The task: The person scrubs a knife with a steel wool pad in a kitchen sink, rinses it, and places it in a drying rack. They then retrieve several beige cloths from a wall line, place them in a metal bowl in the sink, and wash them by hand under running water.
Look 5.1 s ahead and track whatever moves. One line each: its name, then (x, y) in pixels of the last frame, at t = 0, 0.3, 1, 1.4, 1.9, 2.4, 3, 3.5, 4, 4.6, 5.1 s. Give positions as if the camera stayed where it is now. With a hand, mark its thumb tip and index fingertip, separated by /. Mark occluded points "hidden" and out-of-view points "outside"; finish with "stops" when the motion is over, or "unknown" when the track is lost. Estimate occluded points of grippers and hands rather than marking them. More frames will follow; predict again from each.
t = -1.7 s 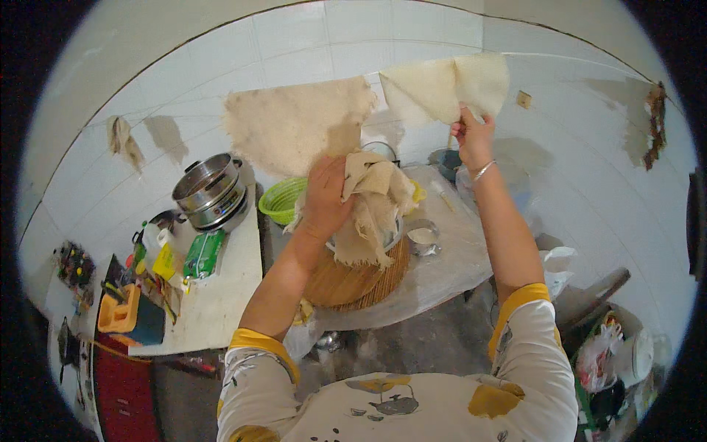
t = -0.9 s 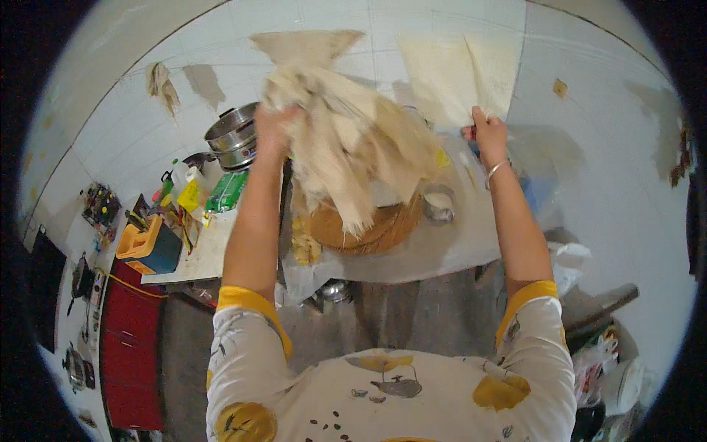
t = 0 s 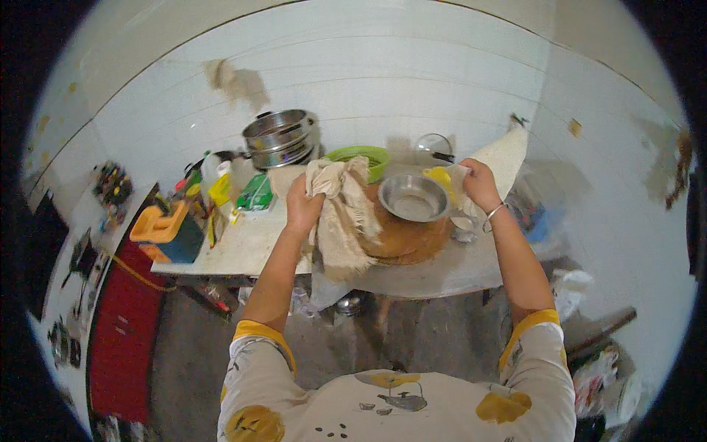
bundle of beige cloths: (342, 212) (308, 246) (230, 272) (180, 264) (196, 187) (209, 171) (186, 177) (149, 232) (119, 296) (178, 414) (143, 432)
pale cream cloth: (499, 164) (394, 203) hidden hidden hidden hidden hidden hidden hidden hidden hidden
small beige cloth: (224, 80) (224, 80) (224, 80) (224, 80) (224, 80) (212, 79) (219, 74) (224, 119) (100, 215) (129, 359) (124, 396)
left hand: (324, 192)/(322, 174) (296, 218)/(292, 188) (208, 253)/(199, 222) (164, 254)/(151, 243) (179, 183)/(168, 180) (189, 164)/(181, 162) (170, 176)/(159, 175) unknown
right hand: (464, 176)/(460, 169) (401, 167)/(398, 160) (220, 215)/(212, 213) (221, 154)/(218, 156) (222, 96)/(238, 90) (233, 113)/(238, 111) (222, 96)/(236, 90) (232, 130)/(238, 127) (125, 176)/(121, 171) (123, 348)/(121, 352) (113, 392)/(114, 397)

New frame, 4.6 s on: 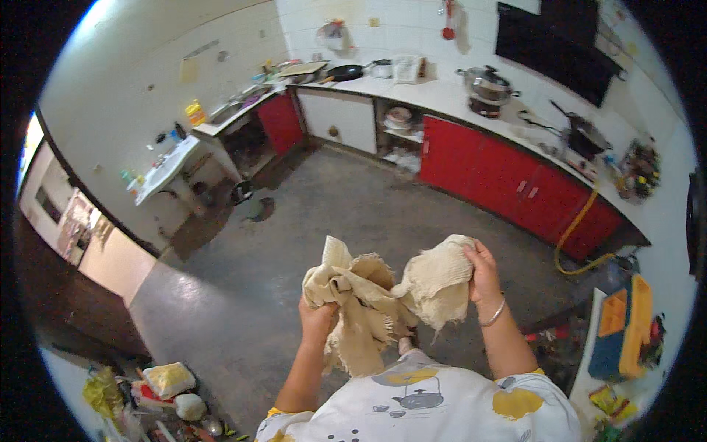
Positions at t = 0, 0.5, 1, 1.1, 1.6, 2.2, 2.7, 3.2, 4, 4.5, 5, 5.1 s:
bundle of beige cloths: (353, 304) (333, 225) (291, 147) (287, 132) (279, 103) (265, 88) (278, 74) (286, 71) (285, 80) (286, 81) (293, 74) (300, 71)
small beige cloth: (439, 280) (394, 225) (347, 153) (348, 131) (320, 126) (292, 108) (303, 92) hidden hidden hidden hidden hidden
white cutting board: (302, 69) (302, 69) (302, 69) (302, 69) (302, 69) (302, 69) (302, 69) (302, 69) (320, 80) (322, 78) (330, 71) (338, 69)
left hand: (337, 297)/(326, 278) (321, 226)/(307, 215) (282, 148)/(274, 144) (280, 133)/(272, 129) (273, 104)/(265, 102) (263, 86)/(254, 84) (281, 68)/(283, 67) (286, 73)/(282, 71) (277, 74)/(278, 75) (278, 74)/(279, 75) (286, 66)/(287, 68) (293, 63)/(295, 64)
right hand: (465, 245)/(460, 238) (404, 177)/(397, 175) (342, 105)/(333, 110) (344, 88)/(333, 93) (312, 87)/(307, 90) (279, 72)/(276, 74) (291, 59)/(286, 61) (294, 59)/(290, 62) (336, 74)/(341, 79) (335, 73)/(342, 81) (344, 68)/(347, 76) (350, 68)/(353, 76)

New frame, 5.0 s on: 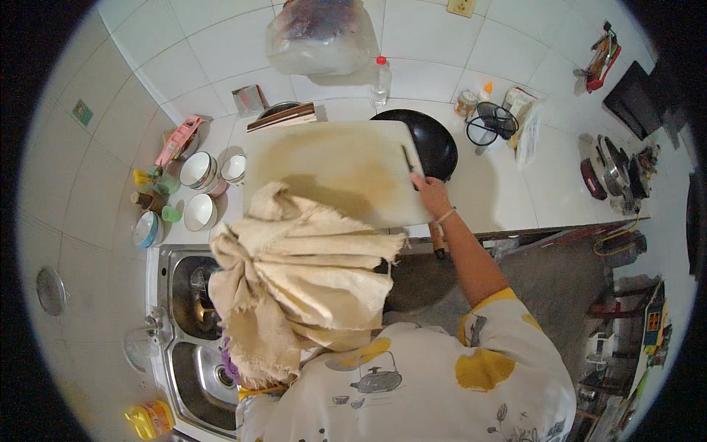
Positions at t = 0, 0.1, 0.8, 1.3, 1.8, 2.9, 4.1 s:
bundle of beige cloths: (298, 276) (318, 260) (399, 143) (386, 132) (392, 132) (306, 189) (200, 410)
white cutting board: (335, 171) (360, 162) (456, 151) (440, 150) (448, 156) (401, 142) (401, 142)
large metal bowl: (317, 232) (317, 232) (317, 232) (317, 232) (317, 232) (317, 232) (202, 402)
left hand: (252, 262)/(240, 245) (271, 243)/(258, 225) (358, 140)/(343, 132) (348, 129)/(331, 126) (359, 140)/(337, 134) (288, 197)/(265, 183) (214, 432)/(209, 433)
right hand: (412, 175)/(417, 190) (439, 178)/(441, 192) (479, 184)/(480, 193) (457, 185)/(460, 191) (459, 188)/(465, 193) (360, 177)/(363, 166) (176, 340)/(180, 348)

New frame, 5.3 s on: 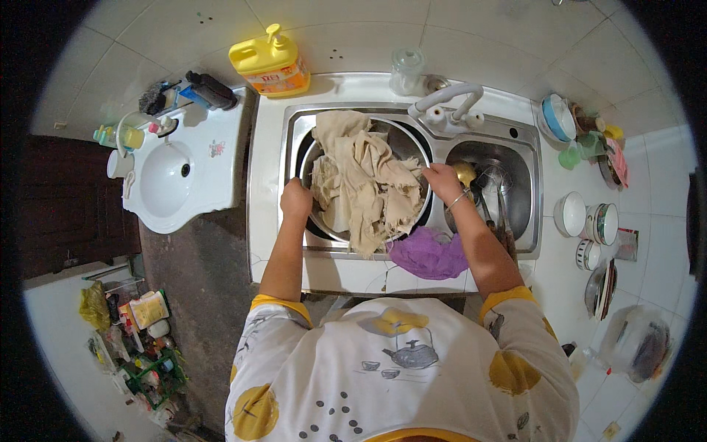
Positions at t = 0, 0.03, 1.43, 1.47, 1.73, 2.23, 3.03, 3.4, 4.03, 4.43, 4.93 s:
purple rag: (429, 254) (429, 254) (284, 231) (273, 237) (260, 224) (266, 136) (268, 121) stops
left hand: (304, 187)/(301, 187) (304, 187)/(301, 187) (279, 239)/(279, 225) (268, 243)/(267, 231) (275, 236)/(260, 219) (283, 143)/(274, 128) (340, 152)/(338, 135) (318, 177)/(316, 164) (319, 219)/(302, 198) stops
right hand: (423, 168)/(429, 174) (424, 168)/(430, 173) (379, 228)/(380, 204) (385, 225)/(385, 202) (405, 228)/(402, 218) (402, 211)/(398, 206) (407, 181)/(412, 166) (435, 161)/(434, 155) (359, 185)/(362, 152) (377, 186)/(381, 163) (432, 116)/(441, 106)

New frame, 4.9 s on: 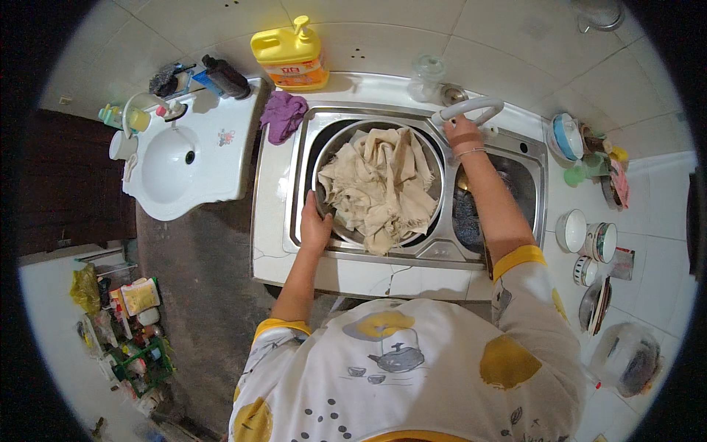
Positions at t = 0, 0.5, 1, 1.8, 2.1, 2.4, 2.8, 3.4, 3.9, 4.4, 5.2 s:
small beige cloth: hidden hidden hidden hidden (319, 206) (309, 222) (272, 227) (194, 253) (248, 264) (264, 229) (268, 228)
frayed beige cloth: hidden hidden hidden hidden hidden hidden (337, 190) (308, 168) (248, 184) (283, 207) hidden
left hand: (329, 216)/(311, 191) (396, 199)/(399, 173) (358, 195)/(354, 179) (310, 186)/(306, 174) (293, 215)/(307, 202) (279, 222)/(297, 211) (239, 227)/(249, 209) (170, 285)/(168, 271) (215, 281)/(216, 263) (281, 239)/(245, 233) (382, 179)/(378, 150)
right hand: (447, 124)/(456, 115) (441, 142)/(443, 127) (413, 174)/(416, 162) (371, 160)/(369, 156) (344, 251)/(333, 235) (365, 204)/(361, 199) (371, 159)/(361, 159) (386, 115)/(376, 108) (263, 178)/(244, 179) (340, 223)/(333, 217) (397, 206)/(388, 199)

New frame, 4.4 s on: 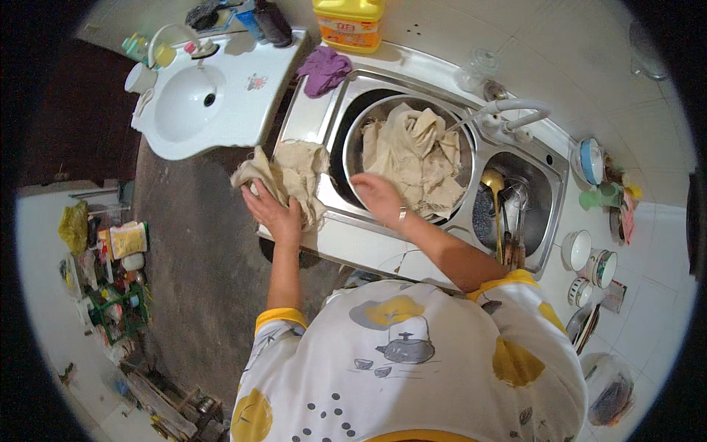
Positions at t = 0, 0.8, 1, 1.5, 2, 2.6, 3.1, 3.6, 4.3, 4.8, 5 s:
left hand: (295, 196)/(258, 183) (414, 154)/(416, 125) (405, 160)/(401, 136) (413, 144)/(410, 132) (383, 160)/(379, 152) (389, 159)/(391, 142) (406, 137)/(396, 136) (407, 149)/(408, 143) (384, 159)/(386, 144) (388, 184)/(391, 151) (391, 183)/(394, 154)
right hand: (362, 190)/(356, 182) (418, 186)/(410, 178) (425, 184)/(431, 157) (422, 139)/(419, 136) (448, 173)/(448, 155) (441, 161)/(436, 156) (414, 164)/(426, 155) (430, 147)/(429, 149) (417, 169)/(427, 155) (418, 190)/(426, 159) (416, 192)/(425, 165)

